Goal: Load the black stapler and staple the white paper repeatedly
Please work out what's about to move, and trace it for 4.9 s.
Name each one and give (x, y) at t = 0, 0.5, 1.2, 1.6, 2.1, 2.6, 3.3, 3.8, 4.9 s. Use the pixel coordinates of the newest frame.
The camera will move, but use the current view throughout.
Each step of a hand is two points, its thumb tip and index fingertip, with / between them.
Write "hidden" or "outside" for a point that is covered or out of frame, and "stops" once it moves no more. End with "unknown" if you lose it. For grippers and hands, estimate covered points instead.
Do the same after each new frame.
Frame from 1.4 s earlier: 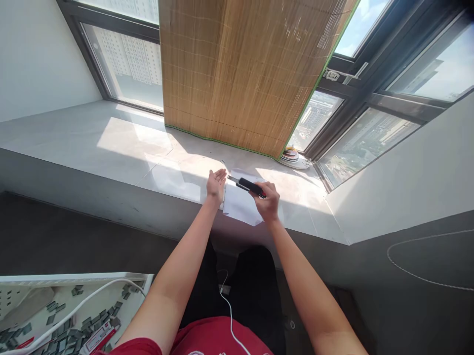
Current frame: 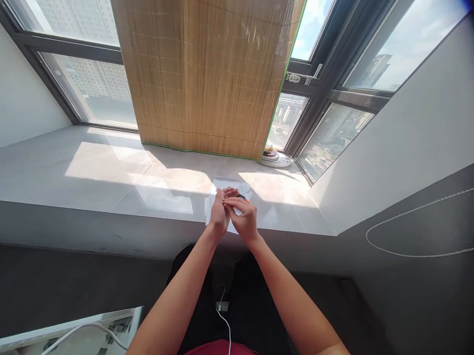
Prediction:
left hand: (219, 188)/(233, 189) (219, 203)/(219, 197) (223, 205)/(221, 197) (223, 203)/(222, 197) (203, 179)/(205, 177) (203, 180)/(207, 179) (208, 191)/(215, 189) (219, 197)/(223, 196) (217, 192)/(220, 192)
right hand: (227, 204)/(221, 204) (271, 175)/(268, 176) unknown

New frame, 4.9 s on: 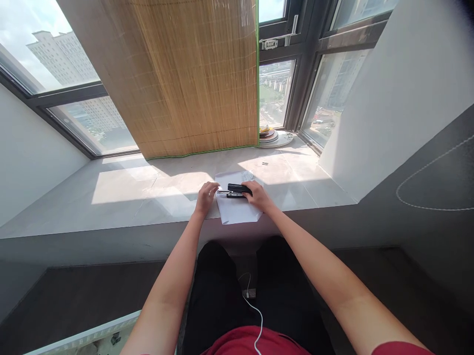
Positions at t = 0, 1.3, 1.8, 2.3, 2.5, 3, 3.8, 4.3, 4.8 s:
black stapler: (238, 190) (241, 189) (242, 192) (267, 179) (264, 179) (267, 178) (270, 177) (269, 178) (264, 177)
left hand: (217, 188)/(220, 187) (224, 193)/(225, 188) (236, 195)/(234, 181) (227, 182)/(228, 181) (229, 173)/(231, 173) (235, 171)/(236, 173) (240, 173)/(241, 172) (252, 189)/(259, 186) (252, 197)/(257, 190)
right hand: (244, 193)/(239, 187) (247, 191)/(241, 184) (246, 190)/(241, 185) (266, 178)/(267, 174) (267, 178)/(268, 175) (269, 178)/(271, 174) (273, 177)/(271, 173) (272, 177)/(269, 173) (269, 178)/(261, 172)

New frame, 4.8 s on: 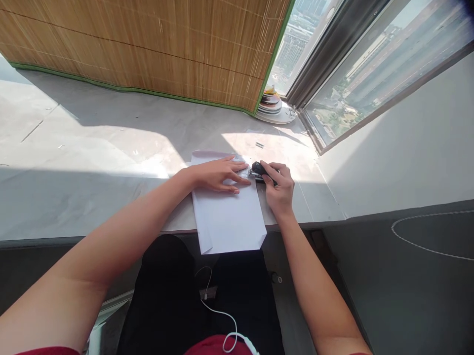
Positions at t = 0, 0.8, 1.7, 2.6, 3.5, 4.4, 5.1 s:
black stapler: (261, 173) (259, 172) (257, 173) (268, 172) (262, 165) (229, 177) (265, 174)
white paper: (227, 205) (227, 205) (227, 205) (227, 205) (227, 205) (227, 205) (267, 201)
left hand: (235, 194)/(243, 184) (238, 187)/(249, 188) (241, 186)/(251, 187) unknown
right hand: (267, 174)/(259, 162) (267, 177)/(254, 160) (263, 179)/(250, 164) (273, 180)/(264, 161) (273, 175)/(271, 164) (281, 177)/(279, 189) (263, 182)/(262, 172)

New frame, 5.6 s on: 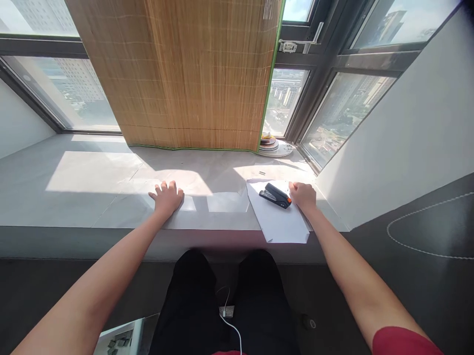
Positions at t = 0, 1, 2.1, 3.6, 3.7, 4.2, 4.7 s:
black stapler: (276, 196) (276, 196) (196, 189) (238, 196) (237, 197) (237, 196) (216, 197)
white paper: (278, 212) (278, 212) (200, 206) (234, 205) stops
left hand: (178, 189)/(174, 183) (174, 185)/(174, 183) (174, 185)/(174, 182) (216, 206)/(215, 200) (216, 207)/(215, 199) (219, 208)/(214, 199) (176, 192)/(187, 183)
right hand: (290, 184)/(291, 192) (199, 179)/(197, 172) (199, 195)/(202, 191) (246, 201)/(245, 191) (248, 201)/(245, 193) (243, 200)/(244, 187) (221, 200)/(214, 196)

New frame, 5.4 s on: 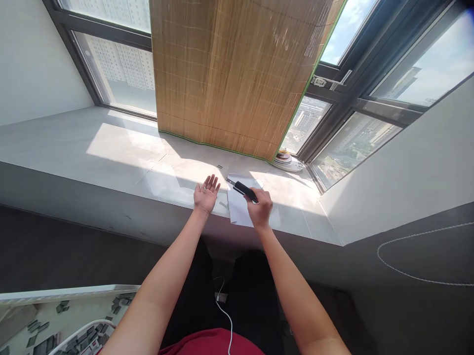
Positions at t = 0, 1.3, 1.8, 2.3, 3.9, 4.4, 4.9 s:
black stapler: (245, 191) (251, 201) stops
strip of staples: (224, 205) (259, 177) (269, 180) (277, 182) (279, 178) stops
left hand: (198, 183)/(209, 174) (203, 183)/(208, 182) (205, 183)/(208, 182) (206, 183)/(209, 182) (225, 184)/(227, 185) (227, 187)/(231, 182) (229, 188)/(230, 181)
right hand: (247, 195)/(245, 190) (256, 179)/(256, 176) (274, 180)/(276, 181) (277, 185)/(275, 183) unknown

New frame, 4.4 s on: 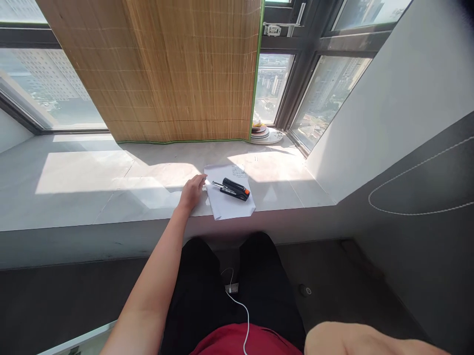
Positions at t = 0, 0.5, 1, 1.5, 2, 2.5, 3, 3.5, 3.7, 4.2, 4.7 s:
left hand: (203, 183)/(205, 177) (205, 184)/(204, 177) (208, 186)/(212, 185) (212, 188)/(216, 187) (215, 190)/(218, 190) (214, 189)/(217, 189) (215, 191)/(218, 190) (218, 192)/(219, 191) (217, 192)/(219, 191) (213, 187)/(216, 188) (216, 191)/(218, 191)

